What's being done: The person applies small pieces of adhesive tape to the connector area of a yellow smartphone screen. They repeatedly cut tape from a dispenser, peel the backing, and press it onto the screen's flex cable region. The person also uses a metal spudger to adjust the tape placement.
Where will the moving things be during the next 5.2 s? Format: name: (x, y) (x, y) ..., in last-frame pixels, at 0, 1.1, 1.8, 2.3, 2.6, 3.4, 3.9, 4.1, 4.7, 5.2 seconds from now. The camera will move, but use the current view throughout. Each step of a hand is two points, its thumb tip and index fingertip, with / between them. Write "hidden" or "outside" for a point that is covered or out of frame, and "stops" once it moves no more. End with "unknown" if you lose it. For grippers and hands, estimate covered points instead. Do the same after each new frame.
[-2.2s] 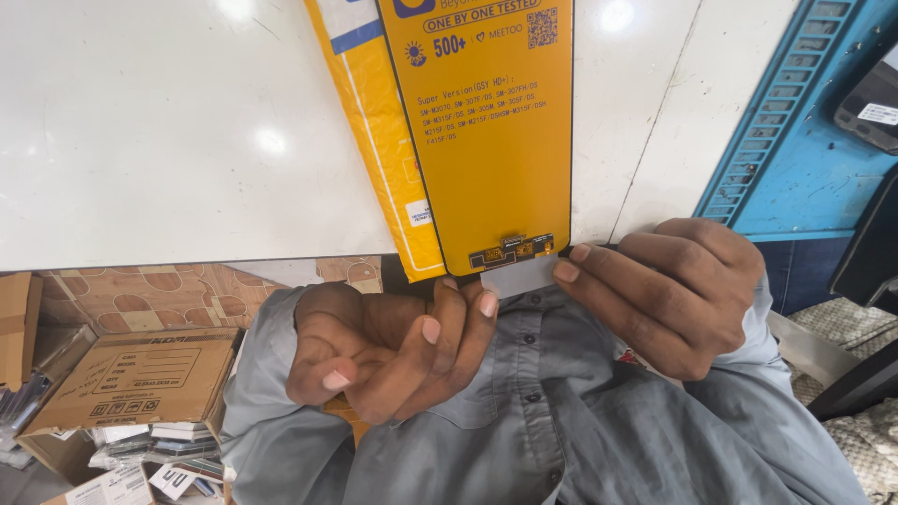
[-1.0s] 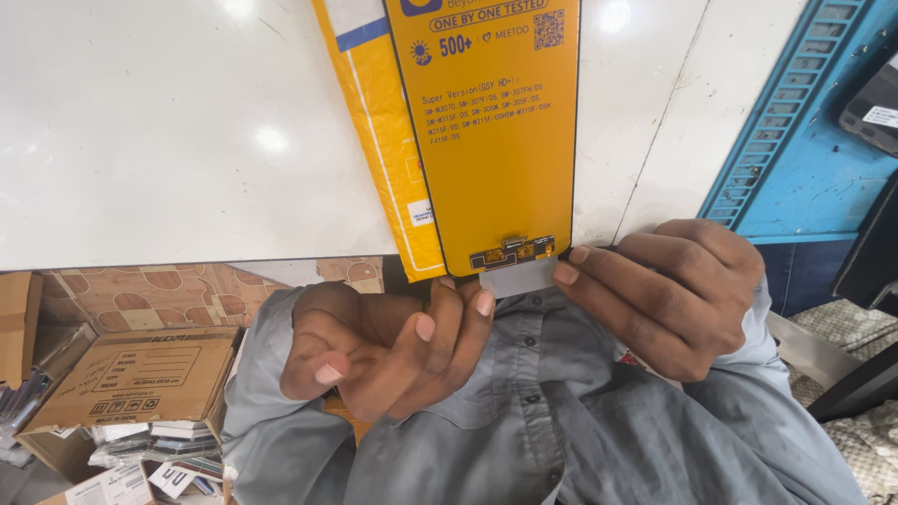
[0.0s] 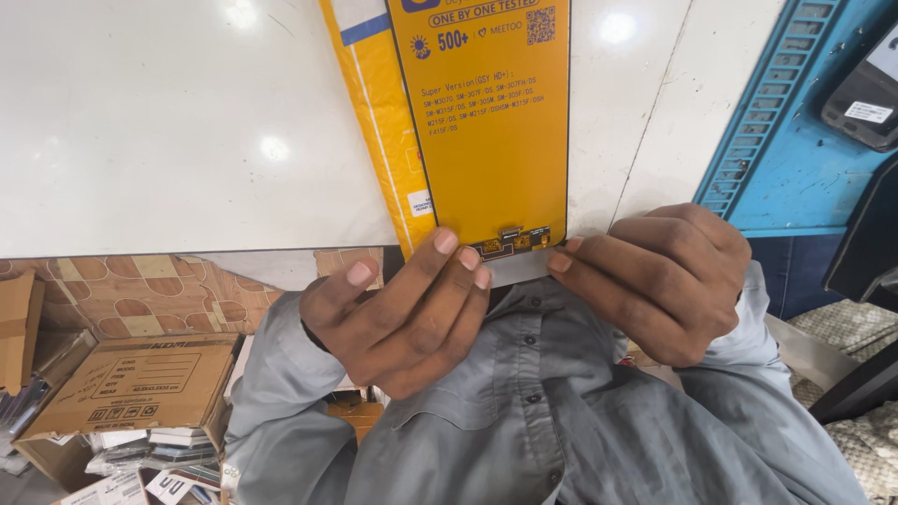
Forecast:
yellow smartphone screen: (487, 108) (492, 99) (482, 92) (477, 91) (480, 91) (479, 99) (480, 97) (480, 96) (488, 116) (544, 235)
strip of translucent tape: (516, 268) (512, 243) (511, 228) (522, 218) (516, 222) (518, 222) (517, 220) (517, 218) (522, 232) (554, 315)
left hand: (461, 279)/(470, 277) (463, 266)/(462, 279) (472, 257)/(488, 241) (487, 249)/(497, 232) (476, 251)/(486, 226) (455, 237)/(469, 227) (473, 235)/(475, 222) (480, 236)/(477, 210) (488, 241)/(478, 236) (517, 320)/(485, 357)
right hand: (553, 263)/(557, 252) (519, 244)/(569, 219) (522, 235)/(568, 203) (515, 227)/(585, 161) (539, 209)/(608, 155) (578, 224)/(593, 179) (561, 230)/(570, 199) (558, 232)/(566, 207) (590, 232)/(570, 186) (640, 245)/(642, 278)

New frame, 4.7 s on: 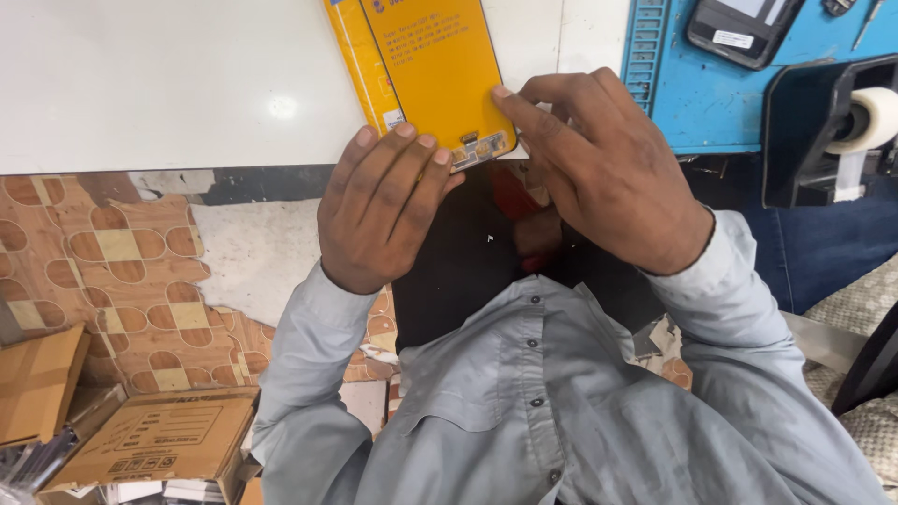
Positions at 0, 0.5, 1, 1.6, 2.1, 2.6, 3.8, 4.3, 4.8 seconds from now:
yellow smartphone screen: (436, 55) (462, 88) (601, 268) (750, 393) (705, 346) (530, 249) (537, 269) (520, 272) (520, 269)
strip of translucent tape: (477, 151) (489, 174) (623, 330) (718, 465) (670, 442) (556, 330) (555, 371) (547, 369) (555, 364)
left hand: (457, 177)/(442, 156) (470, 203)/(429, 187) (558, 310)/(579, 368) (687, 418)/(760, 489) (619, 353)/(711, 268) (458, 269)/(541, 176) (426, 275)/(579, 238) (417, 265)/(558, 225) (421, 277)/(554, 225)
right hand: (532, 148)/(499, 93) (550, 118)/(537, 113) (685, 242)/(706, 269) (773, 400)/(806, 444) (706, 391)/(727, 411) (759, 269)/(788, 280) unknown

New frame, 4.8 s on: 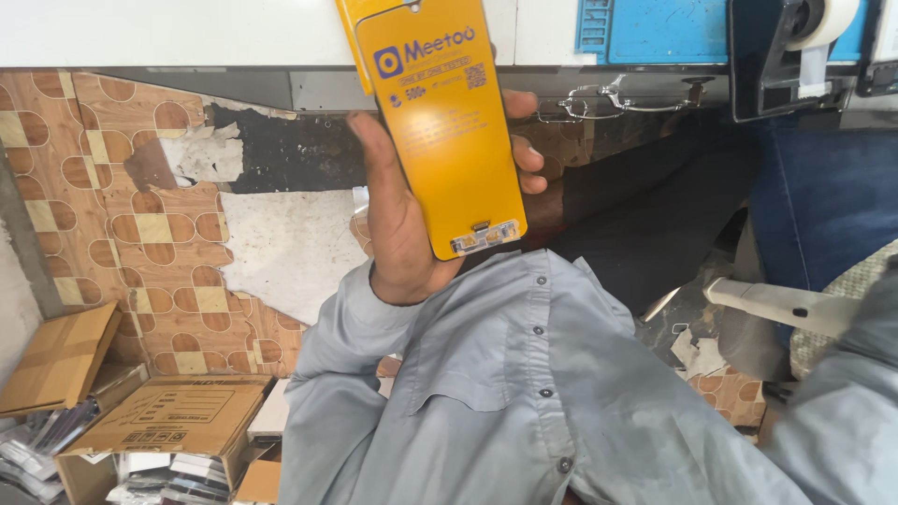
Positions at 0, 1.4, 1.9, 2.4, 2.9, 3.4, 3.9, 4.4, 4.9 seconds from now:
yellow smartphone screen: (446, 132) (467, 156) (467, 155) (464, 159) (440, 189) (487, 148) (479, 151) (480, 151) (480, 178)
strip of translucent tape: (485, 237) (538, 249) (538, 249) (537, 251) (543, 240) (553, 251) (556, 248) (557, 249) (566, 250)
thin metal scalpel blade: hidden (576, 233) (572, 238) (566, 240) (585, 237) (606, 232) (591, 233) (589, 236) hidden
left hand: (344, 126)/(481, 92) (373, 219)/(517, 137) (371, 218)/(518, 138) (374, 226)/(513, 137) (374, 289)/(446, 122) (379, 211)/(528, 133) (383, 221)/(522, 125) (386, 226)/(524, 126) (405, 274)/(491, 106)
right hand: (811, 51)/(829, 12) (597, 237)/(599, 222) (590, 241)/(594, 226) (577, 245)/(582, 225) (619, 212)/(611, 196) (620, 230)/(640, 216) (600, 235)/(618, 220) (595, 239)/(611, 222) (577, 240)/(599, 227)

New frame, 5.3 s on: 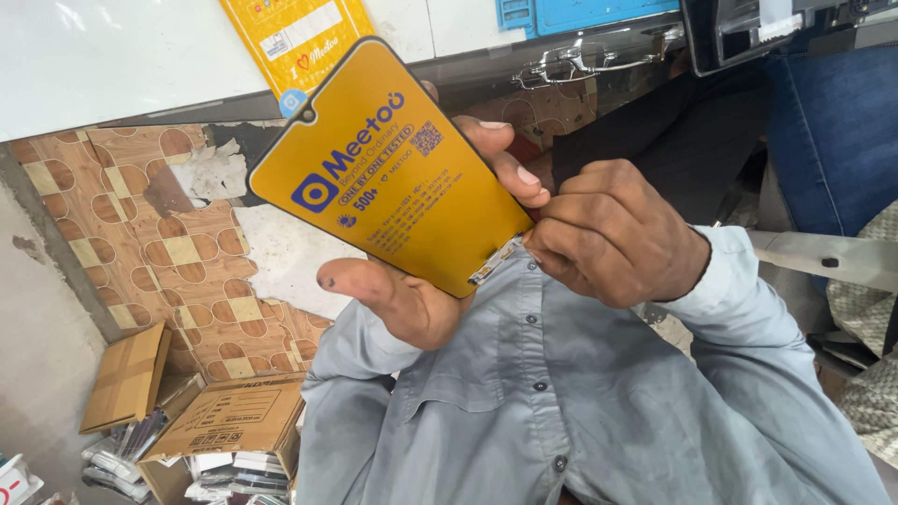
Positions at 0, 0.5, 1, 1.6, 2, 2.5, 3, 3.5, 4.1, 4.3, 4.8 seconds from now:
yellow smartphone screen: (398, 182) (411, 158) (419, 152) (401, 143) (374, 142) (353, 111) outside outside outside stops
strip of translucent tape: (498, 261) (502, 264) (509, 268) (502, 266) (487, 268) (493, 271) (493, 159) (494, 205) (382, 181) (307, 163) (216, 54)
left hand: (310, 287)/(426, 129) (302, 219)/(467, 148) (306, 200)/(465, 139) (298, 203)/(430, 116) (292, 215)/(381, 111) (274, 137)/(335, 52) outside (307, 2)/outside (367, 177)/(355, 180) (297, 160)/(283, 166) (272, 110)/(166, 73)
right hand: (524, 230)/(544, 222) (526, 246)/(540, 234) (529, 264)/(543, 252) (522, 270)/(531, 260) (509, 272)/(514, 265) (522, 269)/(524, 258) (530, 157)/(550, 145) (518, 197)/(546, 206) (469, 162)/(470, 163) (456, 10)/outside outside

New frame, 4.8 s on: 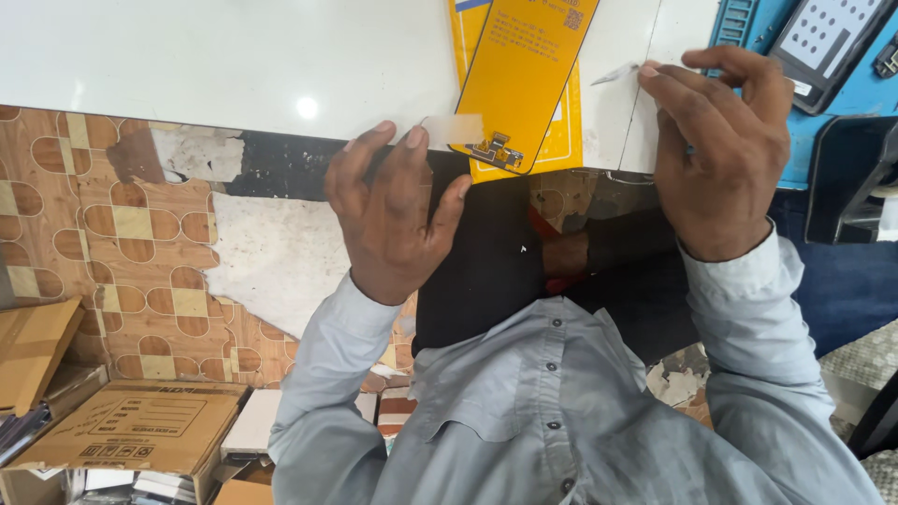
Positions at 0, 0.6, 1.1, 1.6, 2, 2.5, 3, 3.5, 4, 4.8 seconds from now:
strip of translucent tape: (450, 129) (518, 207) (544, 240) (552, 226) (543, 227) (531, 219) (517, 223) (529, 233) (531, 218) (551, 235)
left hand: (460, 179)/(419, 140) (515, 240)/(487, 209) (526, 259)/(529, 239) (532, 282)/(499, 248) (509, 224)/(516, 235) (488, 216)/(491, 227) (498, 224)/(494, 237) (497, 231)/(493, 245) (494, 214)/(491, 218) (536, 227)/(523, 236)
right hand: (672, 103)/(647, 77) (581, 203)/(606, 172) (559, 247)/(565, 240) (573, 229)/(575, 222) (573, 241)/(566, 229) (567, 233)/(558, 225) (542, 260)/(580, 229) (558, 241)/(562, 235) (568, 246)/(564, 228) (581, 233)/(593, 228)

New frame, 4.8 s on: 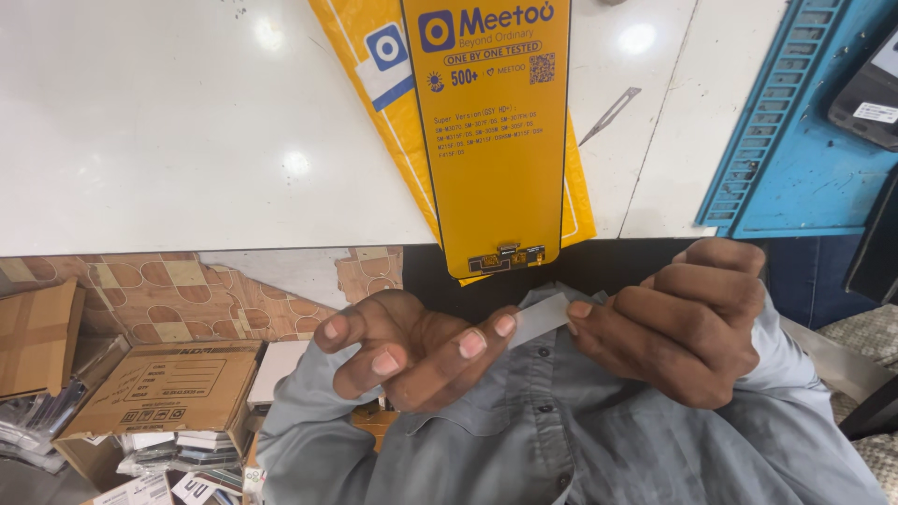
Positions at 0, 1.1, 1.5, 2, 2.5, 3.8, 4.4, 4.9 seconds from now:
strip of translucent tape: (537, 318) (526, 374) (554, 376) (554, 347) (533, 344) (504, 283) stops
left hand: (519, 308)/(503, 328) (508, 371)/(502, 388) (502, 364)/(523, 371) (532, 373)/(507, 348) (495, 332)/(506, 352) (465, 287)/(471, 300) (461, 286)/(464, 300) (470, 295)/(475, 293)
right hand: (574, 306)/(587, 314) (526, 361)/(559, 365) (587, 377)/(590, 376) (575, 353)/(589, 353) (584, 351)/(570, 347) (559, 292)/(541, 282) (557, 296)/(544, 280) (547, 291)/(547, 278)

